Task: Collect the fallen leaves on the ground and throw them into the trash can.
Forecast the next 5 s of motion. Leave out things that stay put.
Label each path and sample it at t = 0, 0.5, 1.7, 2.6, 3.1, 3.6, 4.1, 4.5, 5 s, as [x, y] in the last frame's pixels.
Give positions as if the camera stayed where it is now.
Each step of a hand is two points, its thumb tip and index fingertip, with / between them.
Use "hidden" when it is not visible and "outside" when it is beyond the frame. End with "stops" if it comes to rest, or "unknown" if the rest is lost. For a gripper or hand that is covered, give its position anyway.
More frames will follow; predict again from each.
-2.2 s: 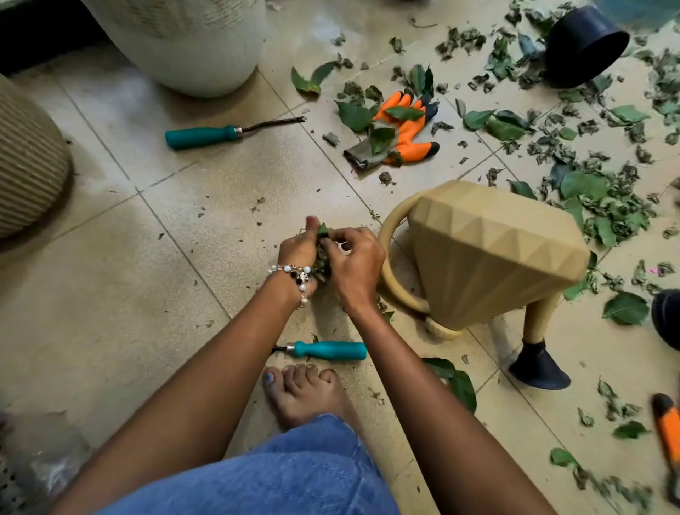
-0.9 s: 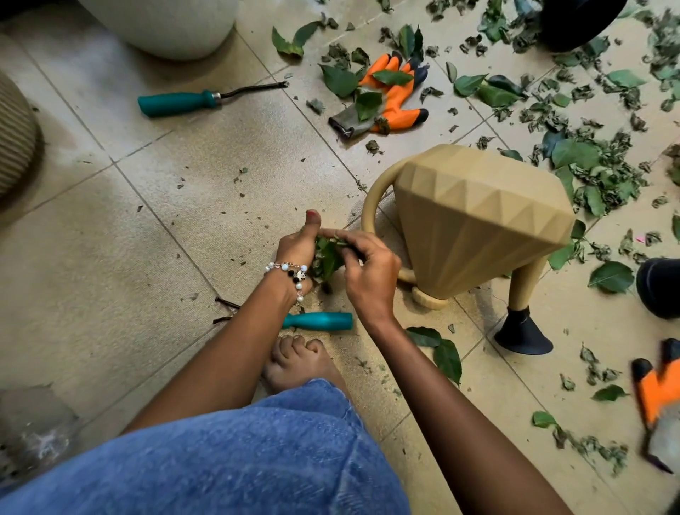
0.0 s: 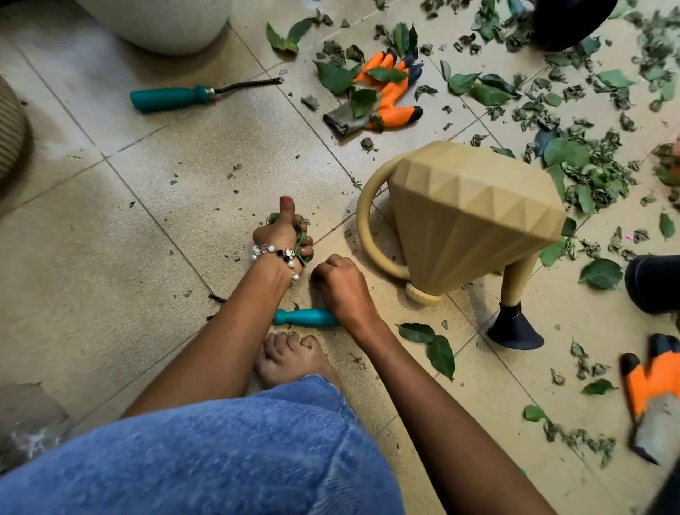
bunch of green and dried leaves: [299, 240] [345, 268] [373, 311] outside hidden hidden hidden hidden hidden
pair of dark green leaves: [432, 346] [420, 334] [402, 343] hidden hidden hidden hidden hidden hidden
left hand: [288, 196]/[299, 223] [349, 224]/[351, 251] [381, 246]/[378, 268] outside unknown
right hand: [318, 282]/[313, 276] [417, 327]/[428, 309] [380, 288]/[369, 281] outside unknown

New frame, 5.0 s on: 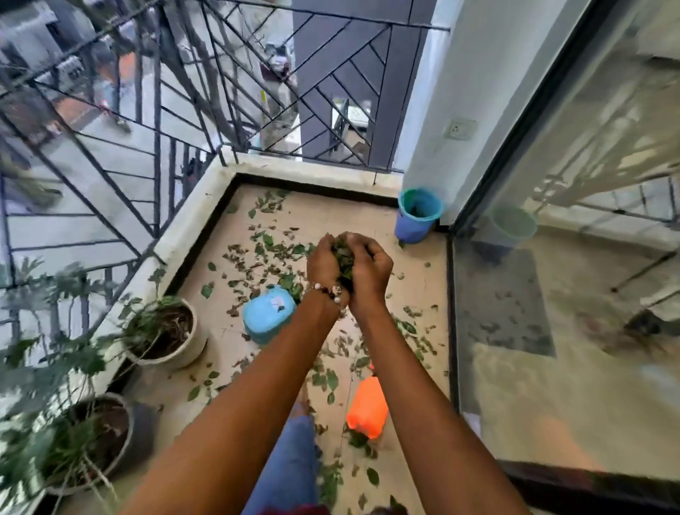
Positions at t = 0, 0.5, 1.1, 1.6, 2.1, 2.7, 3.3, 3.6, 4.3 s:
bunch of green and dried leaves: [343, 259] [392, 147] [435, 142] [420, 200] [423, 199] [423, 199] hidden hidden hidden
left hand: [332, 241]/[346, 247] [393, 130]/[398, 135] [429, 127]/[438, 137] [414, 185]/[421, 199] [425, 185]/[427, 187] [500, 158]/[503, 159] [534, 362]/[529, 372] outside outside
right hand: [344, 242]/[343, 243] [397, 138]/[395, 134] [442, 137]/[439, 133] [438, 200]/[428, 202] [441, 189]/[432, 193] [515, 171]/[513, 167] [469, 368]/[472, 363] outside outside

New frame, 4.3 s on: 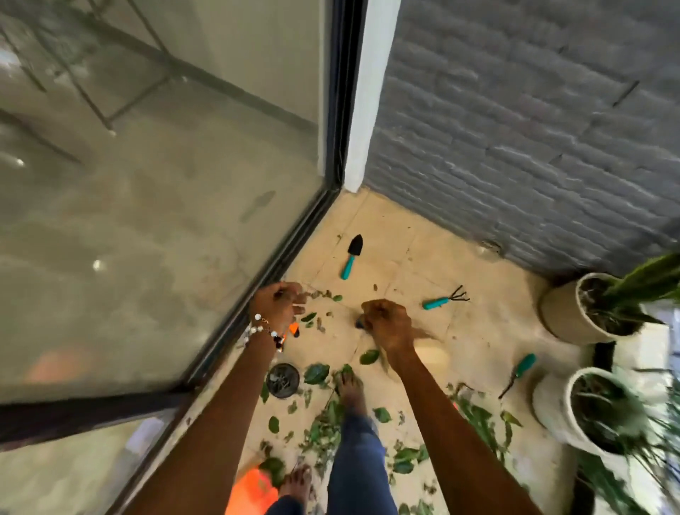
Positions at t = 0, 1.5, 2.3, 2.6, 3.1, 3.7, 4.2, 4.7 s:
bunch of green leaves and leaf scraps: [322, 294] [322, 294] [304, 306] [300, 310] [295, 311] [296, 316] [307, 318] [300, 322]
left hand: [292, 291]/[301, 290] [287, 291]/[292, 289] [296, 288]/[302, 293] [296, 290]/[304, 294] [287, 293]/[297, 296] [288, 295]/[299, 299] [305, 291]/[317, 301] [295, 298]/[303, 303]
right hand: [372, 313]/[362, 312] [322, 301]/[315, 284] [310, 294]/[308, 290] [300, 303]/[297, 300] [316, 295]/[307, 283] [309, 318]/[308, 318] [311, 308]/[309, 310] [321, 330]/[313, 316]

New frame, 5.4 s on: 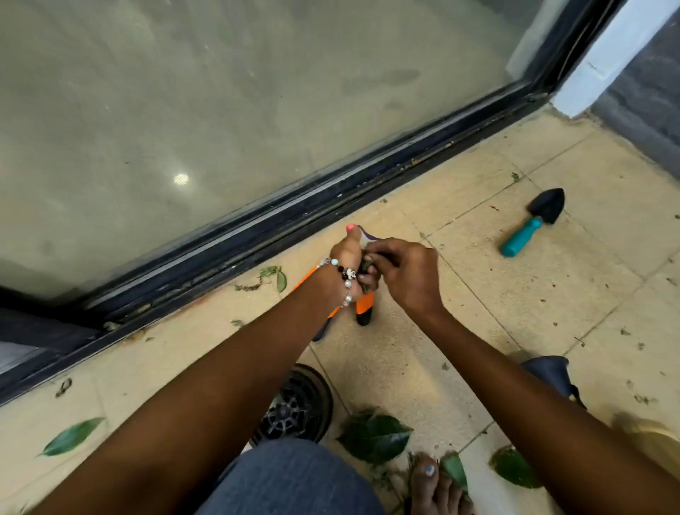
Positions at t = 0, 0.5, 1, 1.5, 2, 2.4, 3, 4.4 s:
bunch of green leaves and leaf scraps: [364, 265] [201, 304] [193, 320] [215, 308] [263, 292] [263, 294] [223, 310] [185, 408]
left hand: [356, 226]/[372, 254] [190, 272]/[193, 288] [184, 287]/[185, 303] [203, 275]/[213, 291] [250, 255]/[279, 262] [259, 274]/[253, 285] [220, 274]/[213, 292] [173, 373]/[175, 390]
right hand: [375, 256]/[368, 249] [281, 288]/[254, 270] [252, 367]/[222, 325] [252, 282]/[246, 269] [263, 283]/[249, 273] [268, 293]/[260, 287] [256, 375]/[244, 328] [268, 415]/[264, 400]

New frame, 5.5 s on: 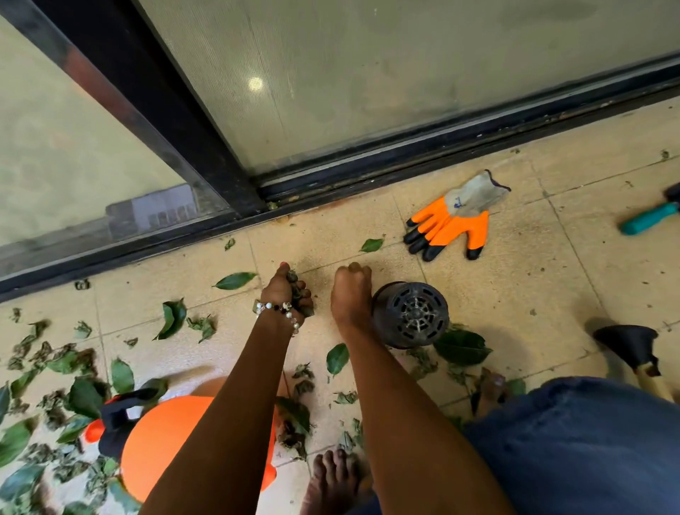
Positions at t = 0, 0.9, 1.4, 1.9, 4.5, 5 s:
bunch of green leaves and leaf scraps: [296, 291] [289, 285] [308, 251] [545, 164] hidden hidden
left hand: [288, 265]/[290, 282] [280, 261]/[285, 274] [299, 225]/[309, 236] [541, 130]/[576, 130] unknown
right hand: [348, 278]/[342, 273] [318, 255]/[315, 258] [324, 233]/[326, 217] [548, 166]/[546, 149] unknown

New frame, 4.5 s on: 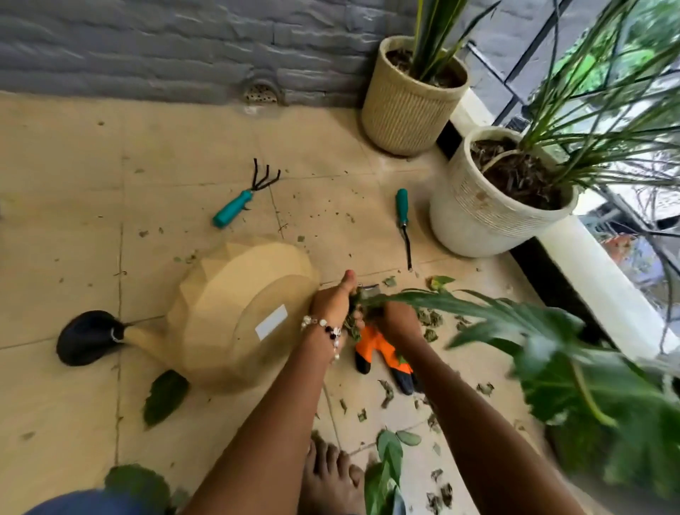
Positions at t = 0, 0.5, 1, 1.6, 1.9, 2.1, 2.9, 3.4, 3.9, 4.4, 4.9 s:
bunch of green leaves and leaf scraps: hidden hidden [350, 232] outside hidden hidden outside [404, 175] [420, 234] [416, 246] [421, 252]

